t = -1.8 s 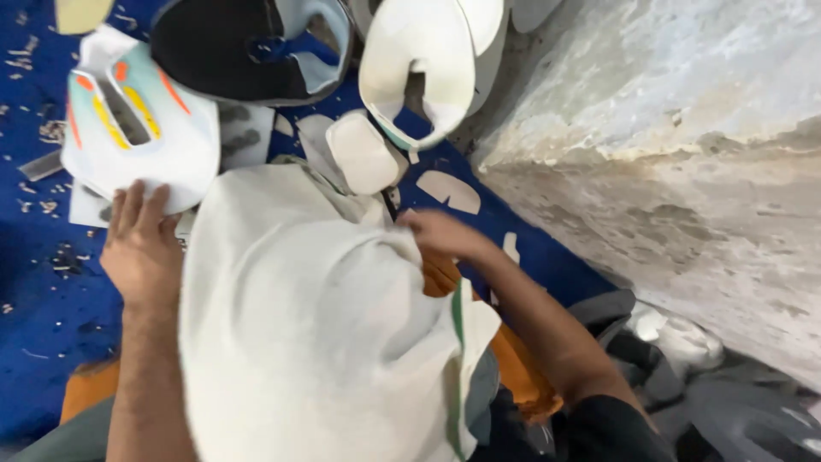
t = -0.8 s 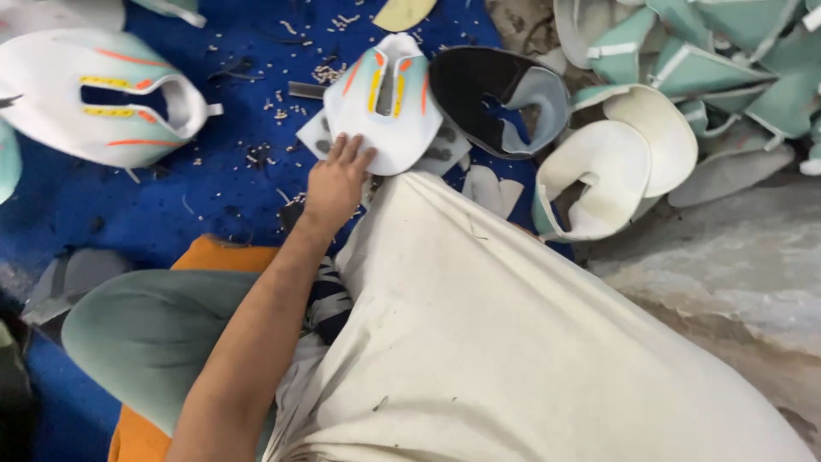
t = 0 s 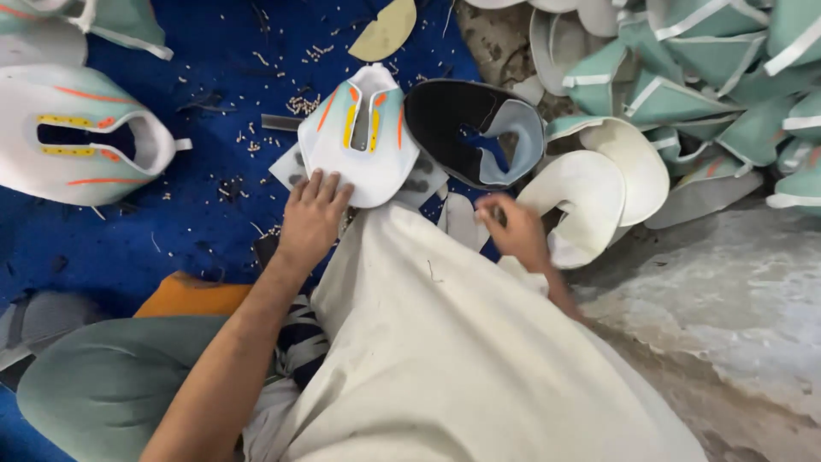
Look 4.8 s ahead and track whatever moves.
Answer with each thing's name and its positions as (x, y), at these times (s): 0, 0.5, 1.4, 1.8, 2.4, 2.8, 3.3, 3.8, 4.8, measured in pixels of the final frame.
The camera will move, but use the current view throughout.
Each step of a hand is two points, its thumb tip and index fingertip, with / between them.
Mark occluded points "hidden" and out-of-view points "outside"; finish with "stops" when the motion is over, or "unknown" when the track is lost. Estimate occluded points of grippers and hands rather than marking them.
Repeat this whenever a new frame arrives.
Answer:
flat metal bar with wrapped handle: (293, 321) (293, 321) (285, 292) (295, 288) (220, 212) (193, 244) (302, 264) (317, 267) (239, 197)
small metal hole punch: (498, 214) (466, 183) (400, 117) (384, 100) (378, 86) (366, 314) (388, 168) (372, 108) (379, 93)
left hand: (338, 208)/(346, 187) (342, 203)/(344, 193) (353, 320)/(298, 277) (325, 290)/(286, 257) (236, 250)/(232, 199) (220, 231)/(203, 219) (323, 276)/(304, 255) (339, 272)/(324, 257) (352, 212)/(300, 194)
right hand: (472, 221)/(474, 211) (391, 214)/(378, 192) (389, 122)/(387, 116) (375, 95)/(370, 94) (366, 94)/(361, 92) (378, 319)/(379, 315) (377, 180)/(373, 176) (362, 111)/(360, 106) (368, 96)/(367, 103)

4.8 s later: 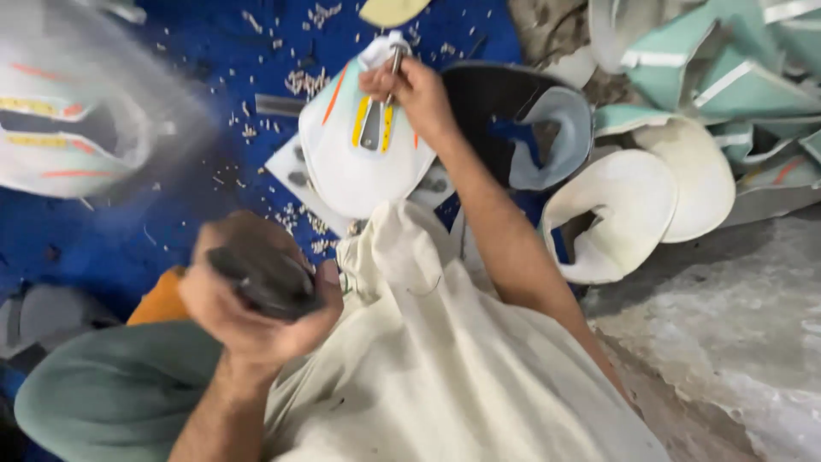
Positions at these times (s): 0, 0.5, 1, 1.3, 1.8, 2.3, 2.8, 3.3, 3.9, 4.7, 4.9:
flat metal bar with wrapped handle: (218, 212) (272, 139) (316, 131) (358, 125) (198, 251) (292, 165) (305, 158) (290, 157) (228, 298) (313, 121) (139, 302)
small metal hole punch: (394, 71) (406, 54) (408, 48) (390, 68) (360, 101) (375, 74) (379, 58) (375, 64) (364, 84) (379, 29) (378, 33)
left hand: (333, 261)/(270, 239) (337, 212)/(299, 199) (347, 209)/(303, 196) (352, 201)/(319, 173) (315, 305)/(260, 292) (328, 251)/(290, 235) (339, 246)/(289, 233) (347, 232)/(297, 216) (338, 225)/(288, 214) (339, 203)/(302, 193) (337, 216)/(266, 206)
right hand: (381, 75)/(379, 82) (401, 44)/(392, 55) (406, 38)/(396, 49) (393, 70)/(382, 65) (349, 108)/(346, 111) (369, 74)/(365, 81) (371, 63)/(366, 76) (366, 58)/(363, 66) (357, 77)/(354, 88) (367, 32)/(365, 37) (367, 35)/(363, 41)

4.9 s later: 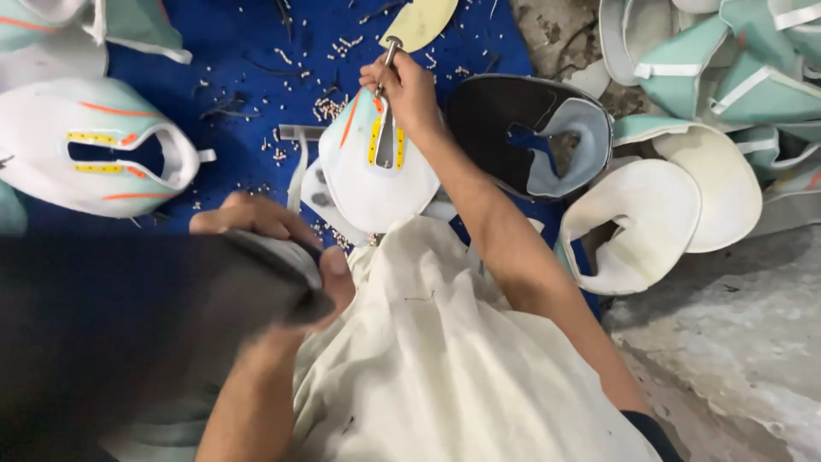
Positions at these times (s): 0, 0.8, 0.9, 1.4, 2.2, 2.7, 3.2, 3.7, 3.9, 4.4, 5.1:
grey knit shoe upper with black lining: (527, 135) (527, 135) (522, 143) (427, 53) (384, 149) (371, 149) (373, 160) (373, 160) (375, 164) (376, 160) (356, 107)
flat metal bar with wrapped handle: (167, 321) (300, 351) (300, 351) (300, 351) (300, 351) (300, 351) (300, 331) (288, 301) (302, 304) (290, 310) (309, 356)
small metal hole punch: (386, 64) (545, 90) (534, 116) (512, 64) (433, 101) (396, 118) (417, 124) (412, 100) (368, 91) (383, 81) (442, 82)
left hand: (344, 239)/(278, 231) (321, 188)/(274, 164) (354, 153)/(316, 127) (377, 83)/outside (354, 247)/(377, 211) (354, 258)/(374, 225) (320, 343)/(298, 289) (286, 302)/(309, 287) (303, 306)/(317, 287) (303, 313)/(296, 287) (312, 228)/(251, 167)
right hand: (376, 67)/(373, 72) (529, 93)/(542, 60) (521, 122)/(543, 79) (477, 78)/(499, 58) (426, 208)/(409, 175) (384, 123)/(378, 118) (405, 125)/(400, 121) (404, 110)/(396, 102) (368, 91)/(358, 88) (378, 98)/(361, 90) (389, 115)/(430, 74)

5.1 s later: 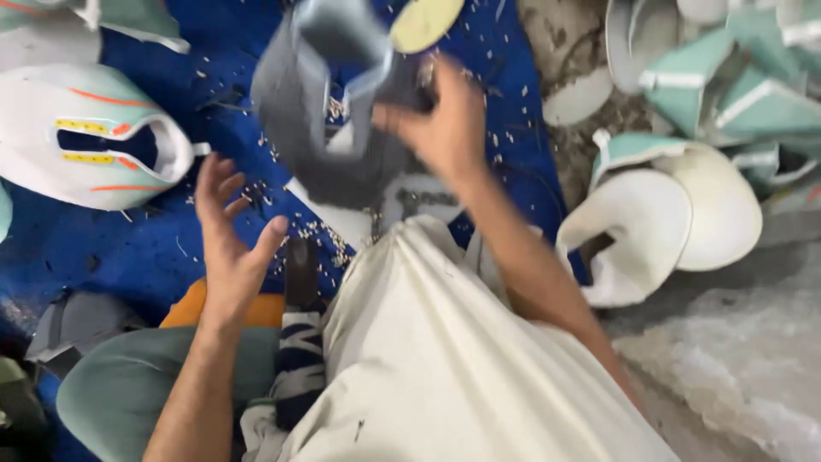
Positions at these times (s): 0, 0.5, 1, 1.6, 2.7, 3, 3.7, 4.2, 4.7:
grey knit shoe upper with black lining: (336, 103) (324, 235) (330, 231) (335, 228) (345, 231) (347, 230) (345, 230) (343, 228) (344, 221)
small metal hole punch: (425, 77) (393, 216) (410, 210) (419, 210) (416, 201) (411, 198) stops
left hand: (292, 228)/(226, 165) (319, 259)/(250, 180) (302, 270)/(262, 183) (306, 278)/(269, 181) (322, 266)/(270, 178) (323, 267)/(268, 178) (332, 263)/(260, 177) (326, 257)/(258, 177) (344, 262)/(270, 177)
right hand: (371, 112)/(412, 69) (355, 261)/(375, 199) (367, 255)/(388, 188) (373, 255)/(393, 189) (377, 237)/(394, 179) (375, 229)/(389, 172) (372, 230)/(385, 174) (373, 225)/(381, 171) (371, 230)/(388, 165)

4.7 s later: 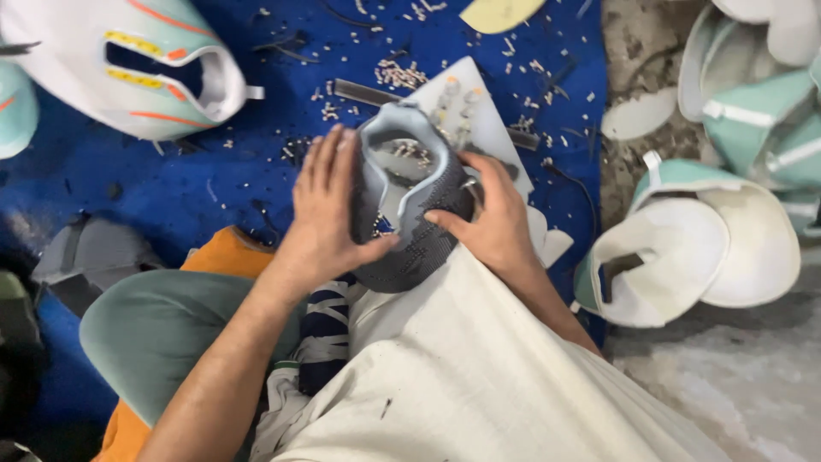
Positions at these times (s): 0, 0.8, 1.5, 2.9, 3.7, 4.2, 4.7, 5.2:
grey knit shoe upper with black lining: (404, 199) (403, 190) (404, 195) (397, 195) (399, 191) (513, 181) (673, 387) hidden
small metal hole punch: (473, 193) (477, 180) (479, 186) (470, 190) (471, 194) (575, 214) hidden hidden
dark grey shoe upper with white accents: (92, 257) (92, 257) (92, 257) (179, 115) hidden hidden hidden hidden
white and mint shoe upper with orange stripes: (655, 261) (655, 261) (655, 261) (655, 261) (655, 261) (655, 261) (655, 261) (696, 270)
left hand: (393, 240)/(350, 135) (419, 250)/(409, 162) (385, 209)/(363, 141) (47, 149)/(45, 110) (329, 221)/(308, 154) (340, 215)/(338, 154) (296, 182)/(298, 157) (298, 206)/(298, 175)
right hand: (429, 215)/(465, 153) (449, 187)/(469, 150) (450, 190)/(471, 150) (445, 194)/(466, 152) (446, 194)/(478, 151) (553, 204)/(585, 166) (687, 417)/(711, 402) (682, 304)/(720, 312)

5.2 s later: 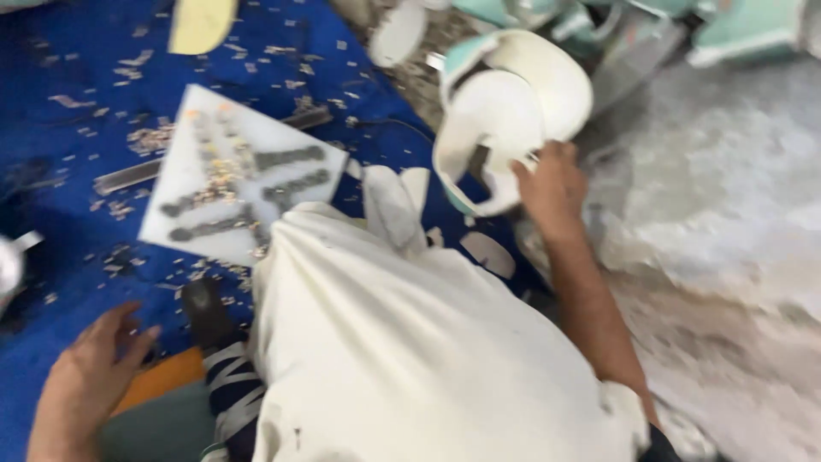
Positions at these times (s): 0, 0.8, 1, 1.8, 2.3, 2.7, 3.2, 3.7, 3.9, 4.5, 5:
flat metal bar with wrapped handle: (224, 366) (224, 366) (224, 366) (224, 366) (214, 339) (185, 359) (159, 355) (99, 290) (107, 317) (207, 251) (145, 266)
small metal hole punch: hidden (267, 145) (252, 131) (297, 118) (316, 113) (288, 106) (227, 153) (222, 160) (226, 169) (227, 151) (228, 138)
white and mint shoe upper with orange stripes: (490, 141) (162, 188) (143, 179) (171, 149) (171, 175) stops
left hand: (151, 330)/(132, 305) (144, 249)/(36, 214) (124, 201)/(110, 176) (239, 245)/(243, 203) (257, 356)/(209, 345) (218, 364)/(189, 343) (201, 369)/(187, 322) (201, 337)/(111, 302) (220, 299)/(136, 286) (251, 302)/(202, 283) (222, 305)/(176, 310)
right hand: (514, 168)/(543, 154) (258, 163)/(248, 143) (250, 143)/(203, 103) (303, 181)/(258, 156) (314, 122)/(301, 115) (278, 120)/(276, 117) (219, 165)/(213, 159) (220, 169)/(201, 161) (221, 176)/(201, 165) (275, 187)/(278, 185) (218, 141)/(218, 146)

